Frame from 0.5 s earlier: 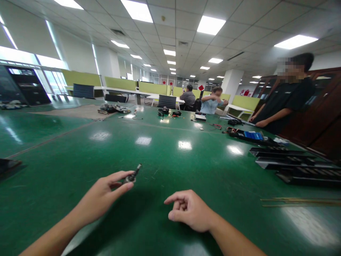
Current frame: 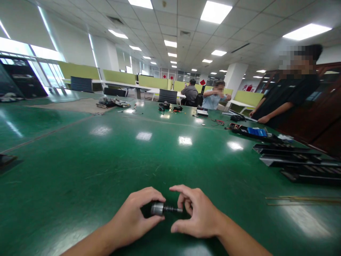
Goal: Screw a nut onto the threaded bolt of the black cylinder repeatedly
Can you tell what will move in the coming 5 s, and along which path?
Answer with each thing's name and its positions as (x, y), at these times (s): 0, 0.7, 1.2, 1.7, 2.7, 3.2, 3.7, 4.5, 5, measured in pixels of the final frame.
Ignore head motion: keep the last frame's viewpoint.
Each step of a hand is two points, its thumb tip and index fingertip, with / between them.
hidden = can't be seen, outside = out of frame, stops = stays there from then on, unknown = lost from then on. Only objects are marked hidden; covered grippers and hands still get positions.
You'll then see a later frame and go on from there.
left hand: (160, 216)/(165, 204) (162, 220)/(167, 207) (162, 216)/(167, 204) (162, 215)/(167, 203) (161, 213)/(167, 203) (160, 211)/(166, 200) (159, 211)/(165, 199) (158, 210)/(164, 198) (157, 208)/(163, 197)
right hand: (171, 236)/(170, 191) (169, 224)/(169, 215) (171, 217)/(169, 213) (171, 216)/(170, 212) (171, 214)/(170, 213) (173, 213)/(171, 211) (174, 214)/(173, 211) (175, 213)/(174, 211) (175, 210)/(175, 209)

